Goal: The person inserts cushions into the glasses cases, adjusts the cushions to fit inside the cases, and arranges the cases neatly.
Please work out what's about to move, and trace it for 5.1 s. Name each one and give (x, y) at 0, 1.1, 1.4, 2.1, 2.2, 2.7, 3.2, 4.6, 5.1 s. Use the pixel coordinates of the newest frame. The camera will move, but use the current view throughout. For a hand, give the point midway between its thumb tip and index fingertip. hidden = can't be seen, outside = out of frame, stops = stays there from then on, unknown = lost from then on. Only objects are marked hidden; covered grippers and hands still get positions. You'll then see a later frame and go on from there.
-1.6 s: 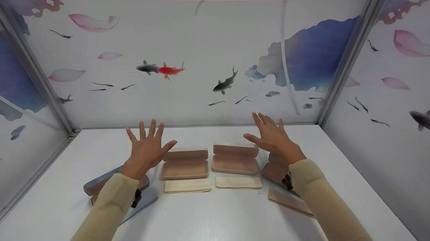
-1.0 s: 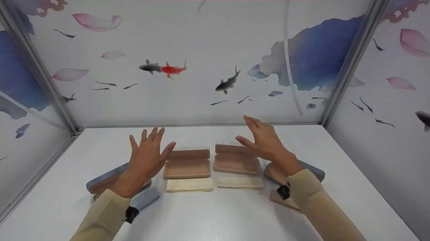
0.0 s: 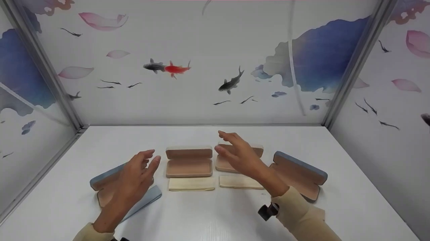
light blue folded cloth: (143, 202) (143, 202) (143, 202) (143, 202) (143, 202) (143, 202) (126, 203) (118, 204) (114, 193)
left hand: (162, 155) (124, 182) (114, 191) (105, 211) (104, 211) (108, 215) (115, 216) (114, 209) (111, 200)
right hand: (220, 141) (183, 158) (178, 162) (166, 171) (164, 172) (161, 179) (158, 186) (159, 188) (158, 179)

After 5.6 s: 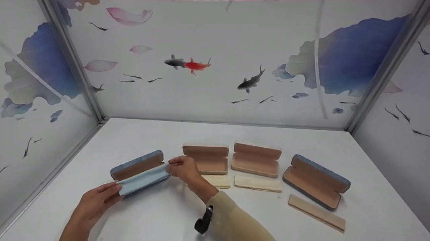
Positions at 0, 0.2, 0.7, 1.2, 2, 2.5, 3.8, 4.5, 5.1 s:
left hand: (128, 186) (126, 188) (124, 185) (132, 188) (129, 185) (124, 182) (124, 186) (124, 187) (118, 180)
right hand: (171, 167) (171, 164) (170, 163) (171, 162) (169, 163) (166, 163) (168, 166) (169, 166) (170, 157)

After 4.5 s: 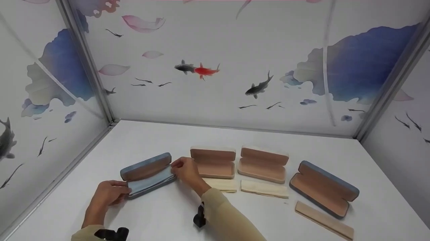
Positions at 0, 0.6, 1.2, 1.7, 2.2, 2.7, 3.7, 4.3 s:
left hand: (133, 187) (127, 181) (124, 172) (126, 173) (130, 175) (132, 178) (133, 182) (134, 184)
right hand: (176, 169) (178, 159) (174, 155) (173, 156) (173, 159) (174, 162) (173, 167) (174, 169)

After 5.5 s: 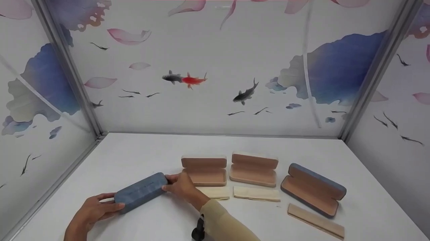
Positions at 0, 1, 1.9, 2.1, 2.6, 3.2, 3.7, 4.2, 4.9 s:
left hand: (125, 200) (121, 186) (137, 158) (143, 156) (166, 156) (174, 161) (185, 173) (186, 183) (189, 189)
right hand: (168, 182) (171, 170) (195, 157) (202, 157) (220, 158) (234, 162) (233, 171) (230, 181) (229, 186)

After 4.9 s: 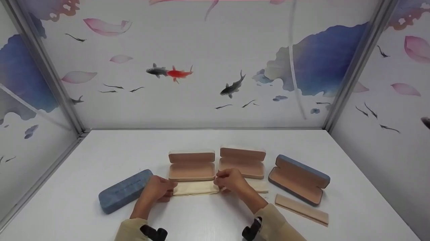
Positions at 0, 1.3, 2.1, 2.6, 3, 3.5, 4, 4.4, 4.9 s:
pale yellow folded cloth: (196, 188) (196, 185) (196, 183) (195, 180) (196, 175) (196, 171) (193, 168) (192, 163) (193, 160)
left hand: (178, 185) (178, 183) (178, 180) (180, 178) (179, 174) (179, 168) (176, 164) (174, 162) (174, 159)
right hand: (218, 180) (217, 181) (215, 177) (216, 176) (217, 171) (217, 167) (216, 162) (213, 159) (215, 158)

